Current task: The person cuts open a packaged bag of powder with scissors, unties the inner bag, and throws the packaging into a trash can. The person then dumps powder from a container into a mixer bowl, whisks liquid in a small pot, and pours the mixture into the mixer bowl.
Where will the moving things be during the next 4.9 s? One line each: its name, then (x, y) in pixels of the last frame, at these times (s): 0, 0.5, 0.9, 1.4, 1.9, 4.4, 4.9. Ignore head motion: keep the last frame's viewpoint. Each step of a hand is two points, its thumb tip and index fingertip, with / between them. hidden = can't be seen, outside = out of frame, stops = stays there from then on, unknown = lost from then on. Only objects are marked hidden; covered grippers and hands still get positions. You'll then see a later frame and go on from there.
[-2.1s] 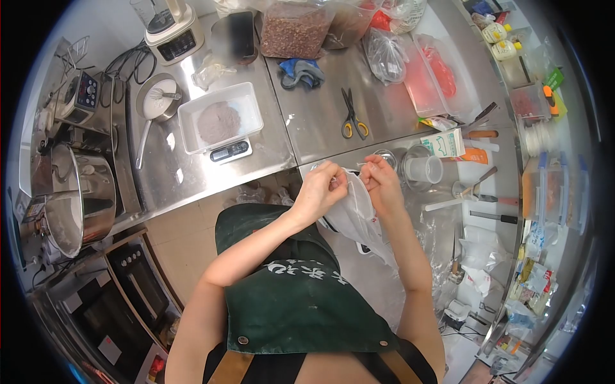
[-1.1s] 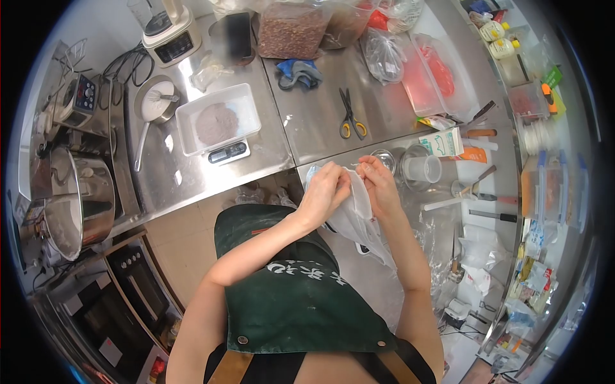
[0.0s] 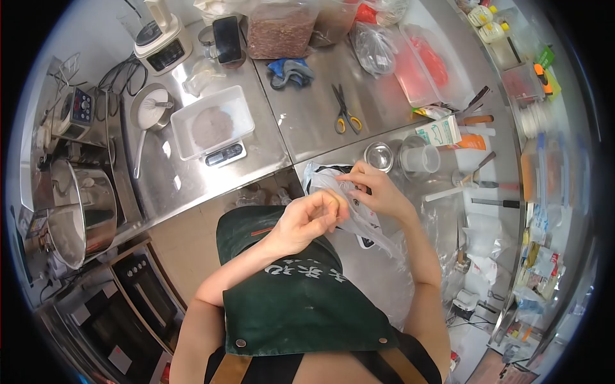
white inner bag of powder: (354, 207) (333, 204) (349, 213) stops
thin white string: (346, 197) (343, 223) (379, 222) (391, 216) (479, 236) hidden hidden
left hand: (334, 217)/(334, 216) (342, 257)/(338, 254) (336, 257)/(334, 254) (378, 295)/(371, 289) (406, 286)/(393, 282) unknown
right hand: (350, 192)/(343, 181) (355, 203)/(356, 196) (424, 185)/(411, 199) (401, 170)/(392, 178) (576, 236)/(575, 230) unknown

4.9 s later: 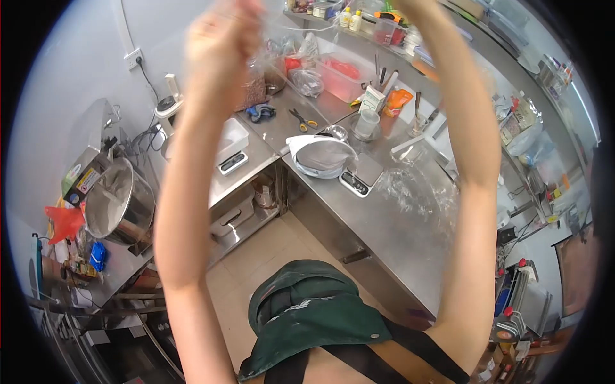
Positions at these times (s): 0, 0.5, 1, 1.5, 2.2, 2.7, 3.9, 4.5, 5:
white inner bag of powder: (322, 155) (322, 155) (322, 155) (322, 155) (322, 155) (322, 155) (319, 155) (321, 156) (329, 141)
thin white string: (303, 29) (371, 157) (340, 195) (317, 207) (255, 354) outside hidden hidden hidden
left hand: (243, 2)/(258, 9) (249, 78)/(254, 76) (314, 198)/(318, 206) (311, 210)/(314, 211) (253, 368)/(257, 368) outside (279, 176)/(280, 177) (319, 126)/(321, 128) (306, 122)/(308, 124)
right hand: outside (373, 164)/(368, 167) (362, 189)/(363, 186) (322, 207)/(323, 206) (320, 249)/(319, 250) (300, 311)/(302, 309) (334, 140)/(335, 135) (327, 123)/(327, 129) (340, 94)/(339, 100)

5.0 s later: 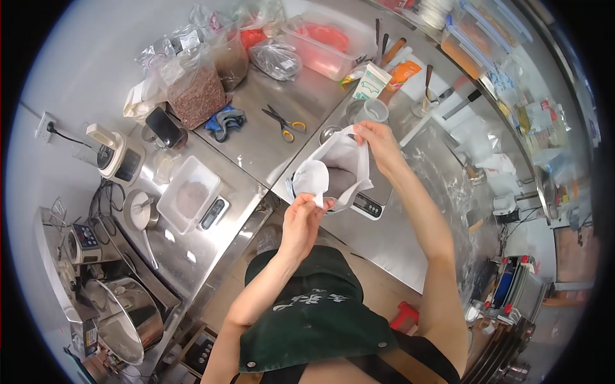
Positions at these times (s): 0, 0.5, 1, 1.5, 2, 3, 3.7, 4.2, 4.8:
white inner bag of powder: (333, 171) (322, 180) (321, 184) (331, 178) (324, 171) (324, 178) (323, 170) (345, 155) (339, 161)
small steel bowl: (330, 134) (330, 134) (330, 134) (349, 104) (320, 158) (327, 169) (345, 141) (195, 158) (179, 191)
left hand: (313, 202)/(317, 205) (301, 185)/(290, 176) (294, 189)/(286, 181) (292, 185)/(288, 188) (271, 180)/(281, 189) (283, 168)/(285, 162) (290, 182)/(283, 170) (305, 188)/(292, 175) (296, 193)/(287, 178)
right hand: (355, 127)/(354, 135) (355, 148)/(354, 147) (352, 134)/(353, 134) (363, 109)/(362, 87) (324, 152)/(326, 141) (338, 170)/(330, 165) (367, 143)/(354, 136) (200, 151)/(194, 150) (184, 183)/(172, 180)

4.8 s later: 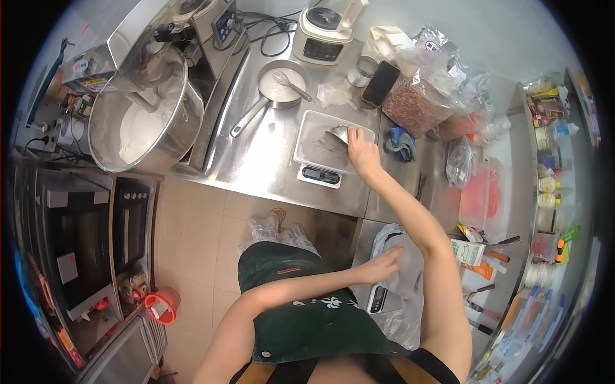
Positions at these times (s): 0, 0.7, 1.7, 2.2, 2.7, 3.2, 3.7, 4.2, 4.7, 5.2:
small steel bowl: (340, 136) (377, 128) (409, 176) (337, 135) (355, 142) (355, 142) (357, 140) (471, 222) (444, 283) (466, 280)
left hand: (399, 267)/(401, 247) (407, 269)/(405, 242) (391, 249)/(393, 231) (265, 220)/(261, 206) (257, 210)/(253, 197) (260, 216)/(255, 201) (270, 214)/(267, 199) (399, 242)/(403, 215) (428, 273)/(438, 244) (427, 276)/(436, 243)
right hand: (354, 142)/(353, 127) (394, 132)/(399, 121) (427, 189)/(435, 170) (348, 142)/(350, 130) (370, 146)/(375, 131) (371, 147)/(376, 132) (369, 148)/(371, 141) (480, 242)/(488, 223) (443, 298)/(458, 287) (468, 294)/(479, 286)

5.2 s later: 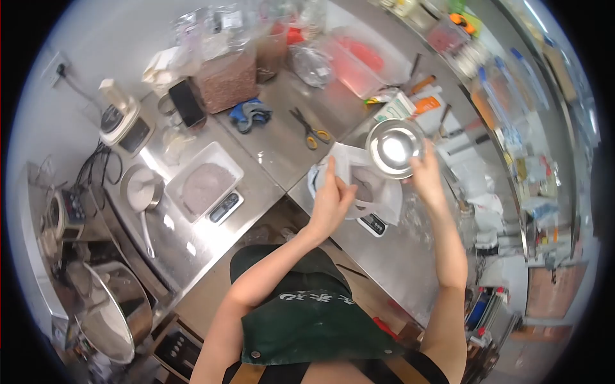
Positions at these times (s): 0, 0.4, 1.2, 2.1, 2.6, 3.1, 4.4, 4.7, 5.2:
white inner bag of powder: (360, 184) (355, 187) (355, 187) (355, 187) (354, 179) (348, 179) (390, 197) (381, 181) (385, 183)
light blue outer packaging with black lining: (314, 179) (314, 179) (314, 179) (314, 179) (314, 179) (314, 179) (343, 213) (337, 216) (330, 210)
small steel bowl: (395, 149) (283, 126) (291, 232) (411, 217) (418, 213) stops
left hand: (353, 190)/(329, 159) (286, 186)/(258, 174) (289, 244)/(283, 227) (337, 205)/(321, 171) (348, 169)/(342, 155) (343, 148)/(337, 141) (332, 182)/(333, 186) (324, 201)/(337, 205) (321, 221)/(321, 218)
right hand: (411, 157)/(415, 138) (299, 121)/(286, 113) (421, 161)/(414, 167) (411, 223)/(414, 229) (349, 198)/(372, 172) (355, 164)/(357, 161) (424, 176)/(415, 165) (413, 164)/(399, 159) (416, 166)/(411, 158)

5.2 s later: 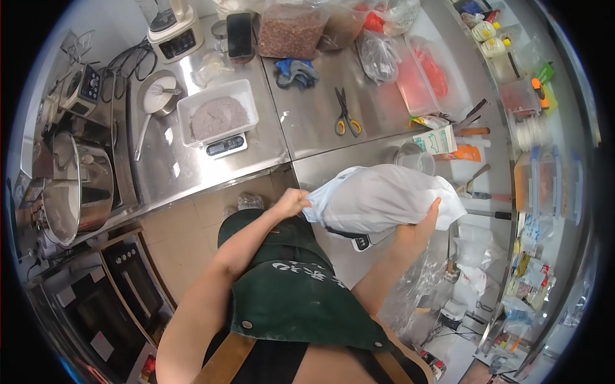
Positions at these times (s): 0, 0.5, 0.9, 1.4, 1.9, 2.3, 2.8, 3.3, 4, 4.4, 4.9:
white inner bag of powder: (389, 199) (388, 199) (374, 112) (408, 14) (416, 29) (413, 6) hidden hidden hidden hidden hidden
light blue outer packaging with black lining: (325, 200) (325, 174) (317, 148) (231, 86) (239, 78) (234, 78) (190, 147) (161, 326) (185, 364) (203, 350) (205, 332)
left hand: (310, 206)/(312, 202) (295, 166)/(295, 164) (310, 142)/(317, 121) (229, 76)/(223, 73) (237, 74)/(227, 73) (230, 74)/(221, 75) (192, 154)/(194, 144) (167, 328)/(161, 319) (202, 362)/(205, 361) (221, 343)/(226, 348) (224, 339)/(228, 343)
right hand: (430, 200)/(429, 189) (417, 192)/(416, 184) (406, 113)/(411, 113) (437, 15)/(429, 13) (430, 24)/(430, 32) (405, 27)/(412, 20) (206, 173)/(180, 165) (166, 325)/(149, 317) (179, 361)/(178, 362) (198, 346)/(199, 348) (206, 331)/(206, 331)

